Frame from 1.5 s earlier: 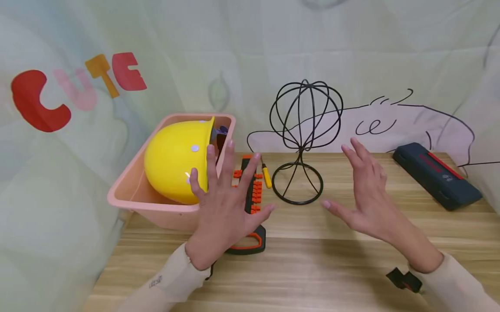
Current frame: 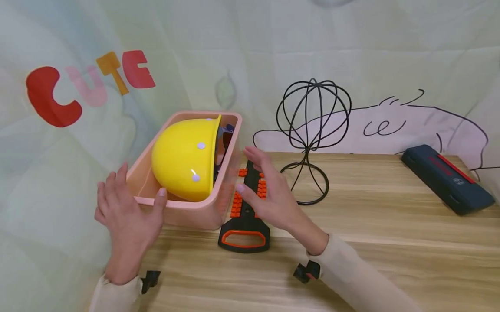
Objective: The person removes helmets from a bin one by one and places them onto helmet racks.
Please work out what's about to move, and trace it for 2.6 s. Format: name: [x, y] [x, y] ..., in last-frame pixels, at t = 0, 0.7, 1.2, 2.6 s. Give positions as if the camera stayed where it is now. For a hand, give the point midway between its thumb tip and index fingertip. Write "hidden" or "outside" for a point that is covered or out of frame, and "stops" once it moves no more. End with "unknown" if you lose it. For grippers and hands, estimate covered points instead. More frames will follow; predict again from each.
yellow hard hat: [185, 159] [185, 159] [185, 159] [177, 137]
left hand: [139, 177] [132, 183] stops
right hand: [232, 166] [204, 156] [197, 147] [212, 124]

